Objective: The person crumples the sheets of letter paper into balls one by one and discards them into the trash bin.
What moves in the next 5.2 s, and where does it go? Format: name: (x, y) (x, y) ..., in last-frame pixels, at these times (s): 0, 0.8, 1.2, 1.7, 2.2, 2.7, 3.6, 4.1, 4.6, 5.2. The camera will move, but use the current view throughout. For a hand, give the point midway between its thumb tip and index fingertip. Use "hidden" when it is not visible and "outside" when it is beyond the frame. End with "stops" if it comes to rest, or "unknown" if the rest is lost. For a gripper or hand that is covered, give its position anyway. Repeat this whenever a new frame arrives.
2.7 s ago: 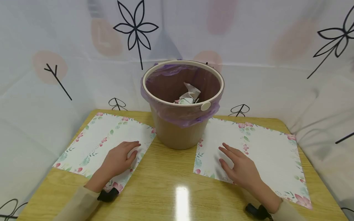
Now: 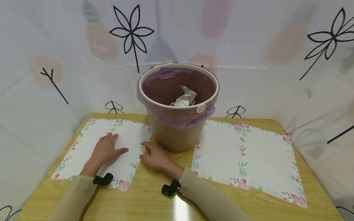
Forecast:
white floral-bordered letter paper: (119, 152) (118, 153) (126, 154) (131, 151) (133, 150) (135, 151) (139, 152) (141, 152) (142, 153) (140, 157)
left hand: (126, 143) (130, 142) (132, 137) (136, 137) (135, 138) (136, 147) (139, 144) (141, 147) (141, 151) (140, 152)
right hand: (145, 149) (141, 148) (139, 146) (142, 145) (145, 141) (144, 144) (147, 148) (149, 148) (148, 149) (144, 151)

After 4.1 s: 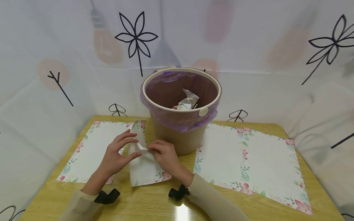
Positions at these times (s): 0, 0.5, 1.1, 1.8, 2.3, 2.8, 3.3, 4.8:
white floral-bordered letter paper: (143, 154) (145, 155) (142, 159) (139, 164) (140, 164) (141, 160) (142, 154) (146, 148)
left hand: (143, 149) (143, 153) (142, 154) (141, 155) (142, 156) (142, 148) (141, 143) (147, 147)
right hand: (151, 150) (151, 151) (147, 153) (142, 150) (144, 151) (149, 146) (149, 144) (154, 148)

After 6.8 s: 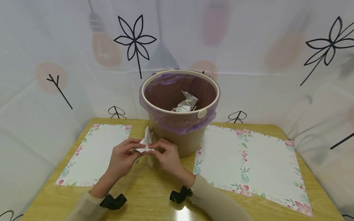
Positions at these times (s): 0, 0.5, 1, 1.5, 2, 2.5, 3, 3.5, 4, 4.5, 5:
white floral-bordered letter paper: (146, 146) (144, 145) (144, 148) (144, 145) (146, 149) (146, 148) (146, 148) (148, 147) (146, 152) stops
left hand: (148, 150) (145, 152) (144, 156) (147, 151) (148, 147) (147, 149) (146, 151) (147, 151) (150, 151) (151, 154) (152, 155)

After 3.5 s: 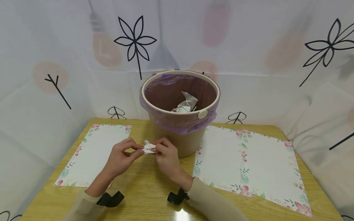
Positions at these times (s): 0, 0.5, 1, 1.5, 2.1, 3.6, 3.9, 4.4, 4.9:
left hand: (147, 152) (150, 152) (151, 155) (152, 156) (150, 153) (148, 147) (147, 144) (147, 143) (151, 147)

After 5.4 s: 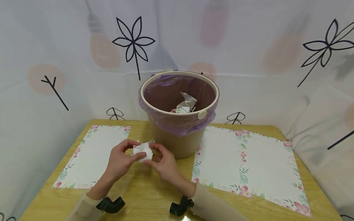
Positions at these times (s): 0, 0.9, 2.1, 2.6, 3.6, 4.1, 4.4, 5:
white floral-bordered letter paper: (143, 152) (142, 153) (144, 150) (145, 150) (153, 153) (168, 155) (179, 159) (198, 156)
left hand: (147, 149) (145, 147) (145, 144) (147, 145) (151, 142) (140, 116) (140, 101) (151, 97)
right hand: (150, 154) (148, 154) (150, 155) (152, 152) (160, 155) (175, 157) (186, 161) (206, 158)

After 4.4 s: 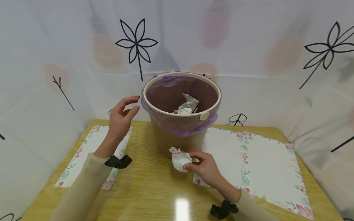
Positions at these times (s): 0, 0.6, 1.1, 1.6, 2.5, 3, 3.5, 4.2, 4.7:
white floral-bordered letter paper: (181, 160) (200, 157) (226, 140) (242, 114) (220, 81) (204, 85) (191, 92) (197, 109) (197, 109)
left hand: (143, 102) (153, 98) (153, 99) (153, 99) (152, 99) (152, 99) (152, 99) (152, 99) (150, 96)
right hand: (188, 163) (208, 159) (234, 142) (251, 114) (229, 76) (209, 78) (194, 81) (196, 82) (210, 85)

